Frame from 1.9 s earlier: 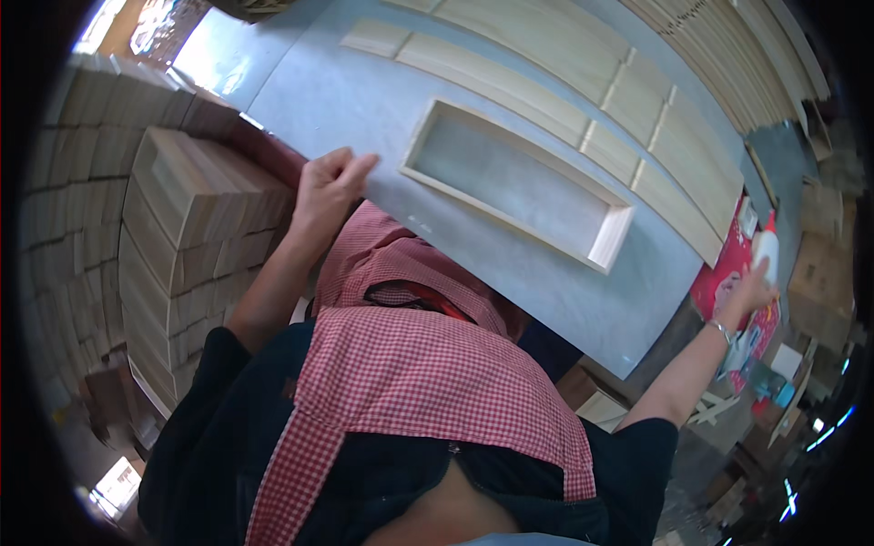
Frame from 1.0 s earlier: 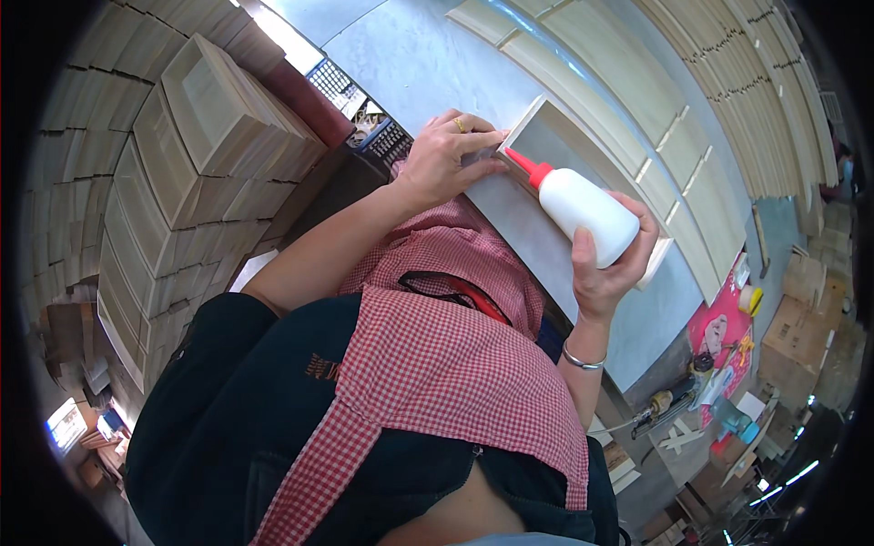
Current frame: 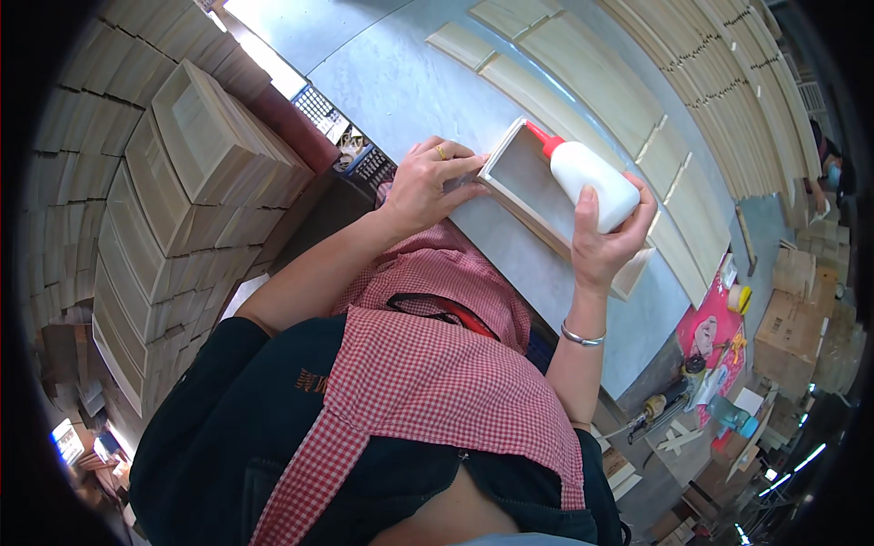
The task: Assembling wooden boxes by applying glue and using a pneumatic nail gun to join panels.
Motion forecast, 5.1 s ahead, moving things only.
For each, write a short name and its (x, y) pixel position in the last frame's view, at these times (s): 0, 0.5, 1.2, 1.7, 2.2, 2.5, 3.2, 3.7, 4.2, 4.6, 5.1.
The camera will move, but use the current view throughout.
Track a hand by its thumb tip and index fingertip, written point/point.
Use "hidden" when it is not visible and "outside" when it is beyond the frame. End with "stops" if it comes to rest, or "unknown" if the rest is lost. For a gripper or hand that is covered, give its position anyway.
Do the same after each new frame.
white glue bottle with red nozzle: (590, 182) (627, 228) (665, 290) (673, 315) (649, 353) (593, 293) (589, 285) (625, 343) (644, 362) (706, 326) (713, 304)
left hand: (478, 189)/(487, 161) (475, 185)/(485, 160) (469, 184)/(474, 155) (467, 183)/(473, 154) (465, 180)/(470, 153) (477, 183)/(485, 156) (476, 183)/(483, 154) (469, 181)/(477, 153) (468, 180)/(473, 151) (446, 180)/(456, 154) (416, 165)/(424, 139)
right hand: (582, 190)/(627, 177) (622, 235)/(660, 227) (666, 296)/(691, 296) (670, 321)/(694, 323) (647, 363)/(676, 360) (593, 309)/(629, 294) (578, 295)/(624, 283) (622, 350)/(654, 346) (643, 367)/(667, 368) (701, 332)/(706, 347) (703, 333)/(707, 336)

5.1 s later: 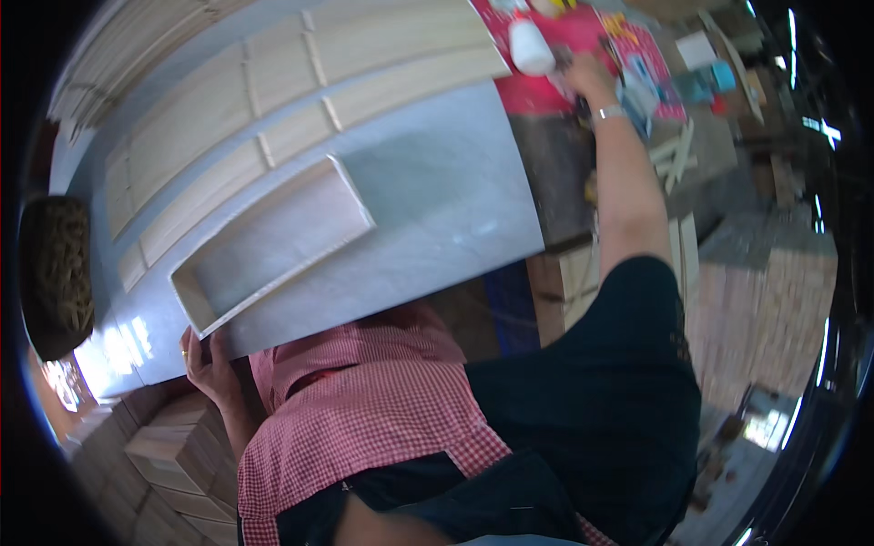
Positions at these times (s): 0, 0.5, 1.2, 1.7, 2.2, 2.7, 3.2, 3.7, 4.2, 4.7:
flat wooden base panel: hidden hidden hidden (625, 277) (365, 113) (234, 259) (239, 255) (240, 256) (264, 238) (264, 238)
left hand: (218, 333)/(201, 318) (204, 328)/(193, 317) (205, 316)/(193, 306) (215, 309)/(202, 296) (213, 317)/(197, 300) (224, 321)/(207, 309) (218, 316)/(208, 311) (218, 321)/(207, 315) (211, 325)/(201, 318) (208, 329)/(201, 327)
right hand: (572, 65)/(580, 61) (658, 220)/(663, 234) (589, 240)/(592, 261) (618, 266)/(631, 284) (454, 220)/(467, 122) (325, 244)/(243, 195) (329, 234)/(250, 191) (324, 242)/(253, 202) (400, 181)/(387, 163) (400, 214)/(397, 211)

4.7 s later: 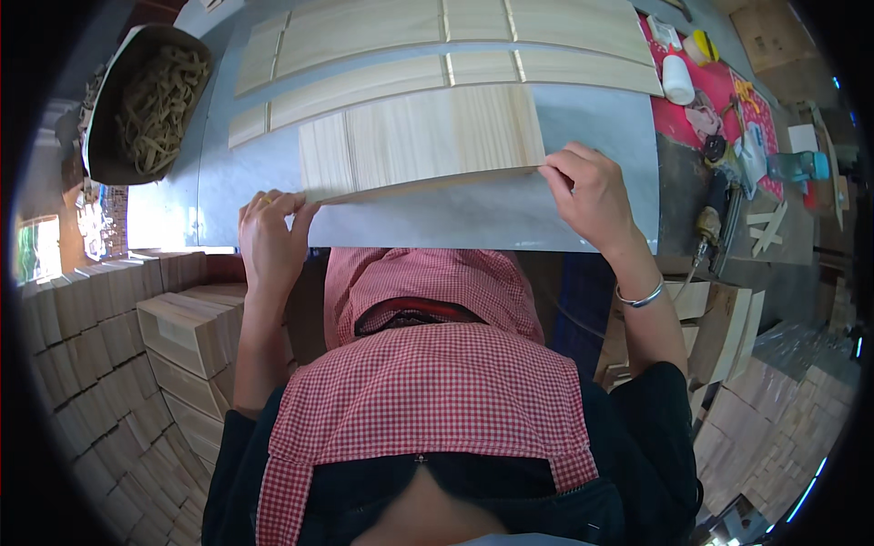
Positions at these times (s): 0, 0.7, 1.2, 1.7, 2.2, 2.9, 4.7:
flat wooden base panel: (421, 139) (453, 132) (407, 132) (406, 136) (408, 138) (408, 148) (425, 154)
yellow pneumatic nail gun: (716, 188) (716, 188) (716, 188) (716, 188) (716, 188) (717, 171) (615, 147)
left hand: (311, 207)/(302, 204) (476, 189)/(451, 143) (498, 178)/(478, 141) (489, 179)/(472, 142) (500, 177)/(477, 146) (514, 163)/(492, 131) (521, 166)/(512, 121)
right hand: (553, 169)/(553, 166) (531, 115)/(532, 102) (519, 120)/(521, 106) (548, 158)/(546, 142) (544, 180)/(550, 183) (704, 188)/(727, 181) (612, 185)/(621, 196)

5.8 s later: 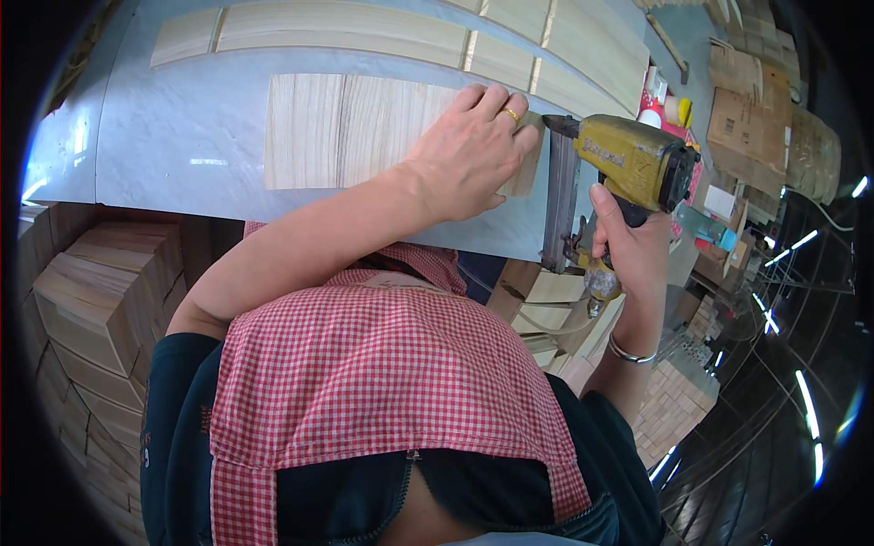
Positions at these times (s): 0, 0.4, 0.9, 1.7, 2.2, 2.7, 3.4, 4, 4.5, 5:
rectangular wooden box frame: hidden hidden hidden hidden (423, 177) (448, 182) (402, 169) (360, 159) (354, 149) (354, 149)
flat wooden base panel: (396, 132) (397, 131) (394, 133) (412, 143) (425, 182) (437, 178) (413, 187) (379, 194) (306, 179) (306, 179)
yellow pneumatic nail gun: (621, 171) (625, 164) (623, 164) (617, 165) (624, 214) (574, 250) (568, 251) (465, 264) (475, 244) (464, 206)
left hand: (495, 180)/(511, 131) (495, 184)/(512, 134) (495, 181)/(508, 134) (481, 182)/(494, 127) (318, 160)/(336, 109) (381, 161)/(394, 117) (367, 171)/(382, 114) (359, 185)/(373, 104) (335, 180)/(306, 88) (272, 178)/(230, 100)
right hand: (596, 190)/(601, 195) (601, 187)/(606, 189) (599, 189)/(607, 189) (580, 185)/(582, 187) (586, 222)/(586, 231) (549, 267)/(557, 266) (535, 273)/(549, 260) (441, 296)/(468, 251) (445, 278)/(472, 235) (443, 253)/(475, 215)

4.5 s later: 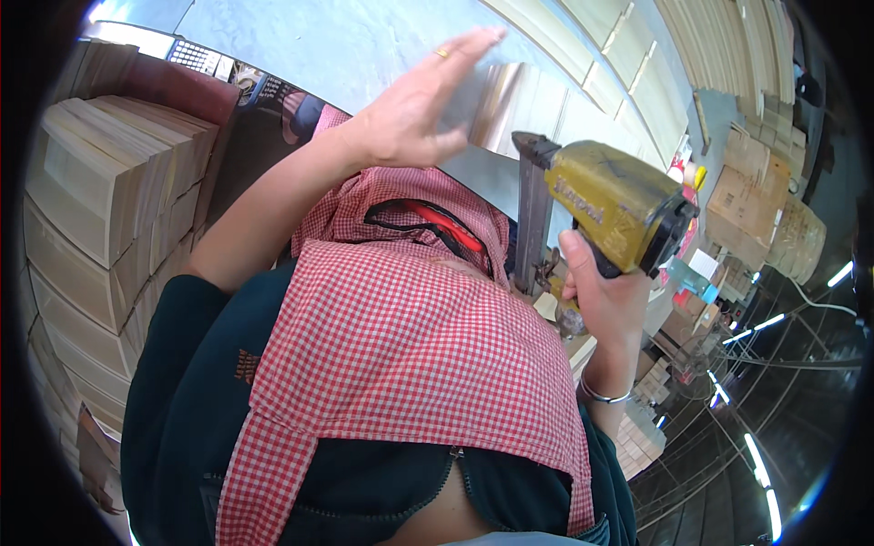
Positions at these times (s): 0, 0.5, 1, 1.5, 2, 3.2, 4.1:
rectangular wooden box frame: (489, 109) (489, 109) (489, 109) (487, 107) hidden (525, 129) (351, 28)
flat wooden base panel: (567, 120) (567, 120) (567, 120) (541, 101) (605, 131) (598, 144) (331, 100)
yellow pneumatic nail gun: (608, 209) (608, 184) (641, 154) (639, 123) (682, 158) (685, 196) (648, 256)
left hand: (465, 127)/(504, 37) (417, 95)/(440, 4) (487, 112)/(479, 16) (494, 131)/(490, 39) (543, 147)/(555, 101) (537, 161)/(566, 125) (302, 94)/(291, 31)
right hand: (563, 236)/(584, 209) (570, 213)/(590, 194) (600, 179)/(615, 171) (617, 145)/(628, 143) (663, 172)/(668, 174) (670, 203)/(664, 211) (647, 275)/(657, 260)

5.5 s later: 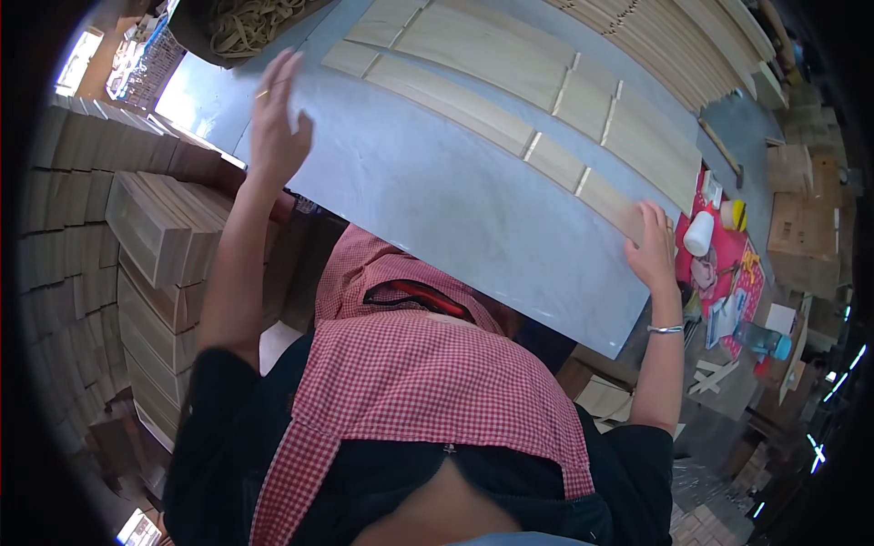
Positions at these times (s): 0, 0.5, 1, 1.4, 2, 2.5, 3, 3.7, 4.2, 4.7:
narrow grooved folding wooden strip: (498, 126) (503, 117) (514, 123) (481, 167) (476, 169) (431, 167) (399, 154) (464, 170) (480, 163) (496, 171)
tan rubber band: hidden hidden hidden hidden hidden hidden hidden (433, 80) (395, 140) (474, 182)
left hand: (295, 108)/(296, 61) (326, 69)/(341, 48) (387, 118)/(408, 96) (409, 133)/(417, 112) (409, 174)/(410, 121) (405, 196)/(414, 130) (412, 205)/(425, 136) (403, 199)/(418, 123) (400, 197)/(412, 122) (396, 189)/(408, 114)
right hand: (637, 236)/(640, 213) (653, 227)/(660, 219) (571, 198)/(571, 190) (481, 207)/(490, 201) (486, 209)/(497, 201) (446, 158)/(442, 136) (325, 23)/(325, 18) (437, 52)/(440, 56) (406, 163)/(414, 158) (496, 241)/(495, 228)

